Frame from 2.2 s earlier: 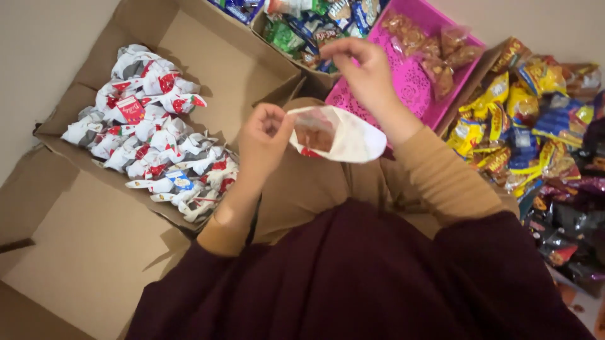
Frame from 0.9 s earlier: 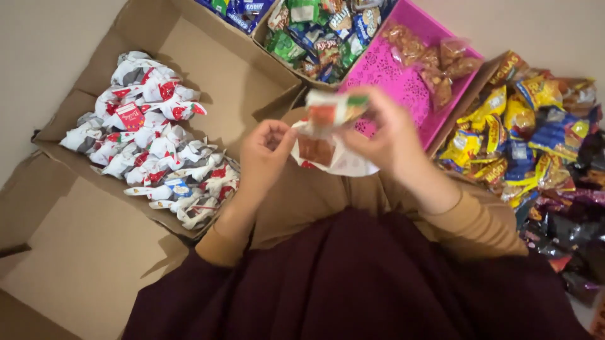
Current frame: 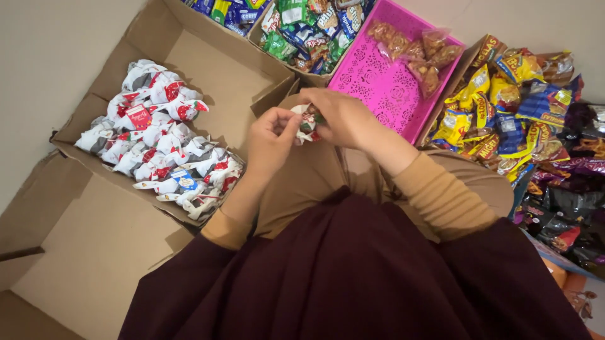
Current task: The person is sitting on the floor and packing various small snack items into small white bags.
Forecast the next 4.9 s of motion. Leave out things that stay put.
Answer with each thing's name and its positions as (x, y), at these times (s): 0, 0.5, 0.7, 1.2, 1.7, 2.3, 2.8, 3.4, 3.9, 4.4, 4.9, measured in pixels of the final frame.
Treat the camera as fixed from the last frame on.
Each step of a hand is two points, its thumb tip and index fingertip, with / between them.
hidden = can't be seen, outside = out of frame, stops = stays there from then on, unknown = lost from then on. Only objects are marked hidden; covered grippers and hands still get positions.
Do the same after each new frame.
white strawberry-print gift bag: (303, 127) (299, 128) (304, 131) (311, 129) (305, 130) (318, 129) (321, 82) (324, 57) (325, 53) (326, 47) (338, 65)
green, white and orange snack packet: (313, 120) (310, 120) (306, 123) (309, 121) (306, 123) (306, 122) (299, 84) (307, 49) (309, 34) (308, 22) (323, 60)
left hand: (299, 117)/(297, 120) (294, 114)/(294, 116) (297, 115)/(296, 118) (295, 117)/(295, 119) (297, 117)/(295, 120) (292, 115)/(284, 117) (274, 86)/(269, 90) (253, 59)/(250, 58) (238, 4)/(244, 5) outside (313, 61)/(301, 47)
right hand: (321, 128)/(302, 100) (310, 131)/(296, 107) (313, 117)/(303, 109) (321, 116)/(311, 104) (313, 122)/(304, 107) (303, 114)/(307, 87) (319, 115)/(321, 103) (320, 90)/(324, 77) (321, 81)/(317, 66) (320, 70)/(319, 62) (324, 97)/(318, 68)

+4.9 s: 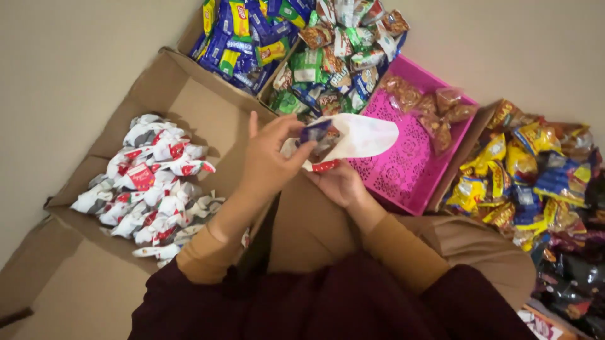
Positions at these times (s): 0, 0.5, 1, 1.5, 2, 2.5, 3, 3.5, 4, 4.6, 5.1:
white strawberry-print gift bag: (340, 141) (337, 177) (339, 186) (333, 202) (338, 189) (320, 184) (358, 174) (446, 217) (495, 279) outside outside
dark blue snack packet: (316, 132) (317, 176) (322, 184) (325, 195) (332, 195) (319, 184) (361, 175) hidden hidden hidden hidden
small red gift tag: hidden hidden hidden hidden hidden hidden (482, 312) (482, 312) (482, 312) (482, 312) (496, 317)
left hand: (316, 144)/(304, 130) (308, 189)/(306, 175) (313, 194)/(309, 184) (318, 180)/(314, 181) (325, 196)/(322, 189) (282, 188)/(280, 188) (380, 233)/(376, 195) (473, 256)/(460, 242) (598, 333)/outside outside outside
right hand: (327, 170)/(321, 143) (327, 204)/(329, 193) (350, 182)/(357, 161) (337, 197)/(338, 173) (323, 220)/(322, 170) (313, 218)/(321, 183) (349, 201)/(375, 171) (413, 228)/(454, 210) (462, 282)/(510, 278) (538, 339)/(553, 336) (493, 305)/(494, 308)

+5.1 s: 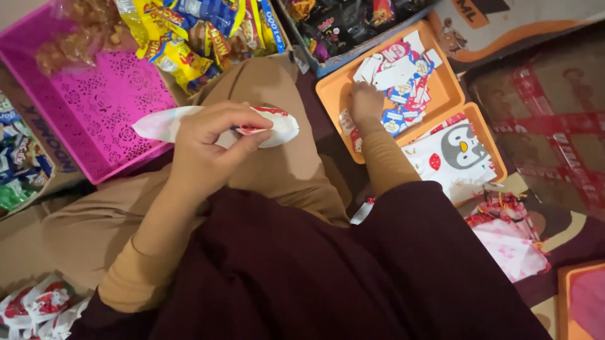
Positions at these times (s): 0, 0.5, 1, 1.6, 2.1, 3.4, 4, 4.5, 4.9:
white strawberry-print gift bag: (260, 127) (258, 131) (250, 143) (245, 149) (250, 153) (250, 154) (267, 146) (259, 153) (274, 136)
dark blue snack packet: hidden (233, 128) (229, 146) (238, 151) (243, 154) (245, 159) hidden hidden hidden
small red gift tag: (352, 103) (337, 107) (311, 115) (287, 128) (280, 137) (282, 128) (292, 119) hidden hidden
left hand: (269, 133)/(267, 125) (268, 128)/(266, 115) (264, 130)/(254, 122) (266, 140)/(260, 128) (268, 143)/(264, 132) (279, 151)/(264, 128) (283, 156)/(267, 129) (237, 138)/(238, 113) (274, 144)/(251, 96)
right hand: (350, 93)/(354, 92) (361, 93)/(361, 89) (323, 87)/(331, 71) (288, 136)/(266, 120) (275, 141)/(255, 120) (275, 131)/(266, 118) (284, 140)/(277, 120) (277, 138)/(265, 140) (282, 126)/(273, 124)

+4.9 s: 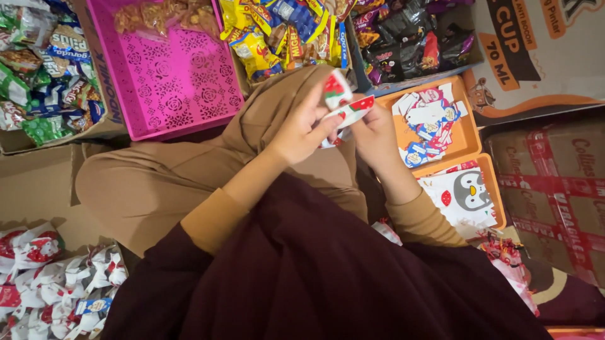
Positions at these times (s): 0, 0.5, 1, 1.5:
white strawberry-print gift bag: (338, 115) (331, 124) (330, 123) (322, 125)
dark blue snack packet: hidden (336, 124) (324, 130) (324, 130)
left hand: (338, 121)/(330, 75) (340, 112)/(328, 110) (329, 97)/(321, 102) (316, 95)/(309, 105)
right hand: (347, 108)/(340, 104) (333, 123)/(339, 94) (333, 129)/(350, 79) (329, 137)/(333, 133)

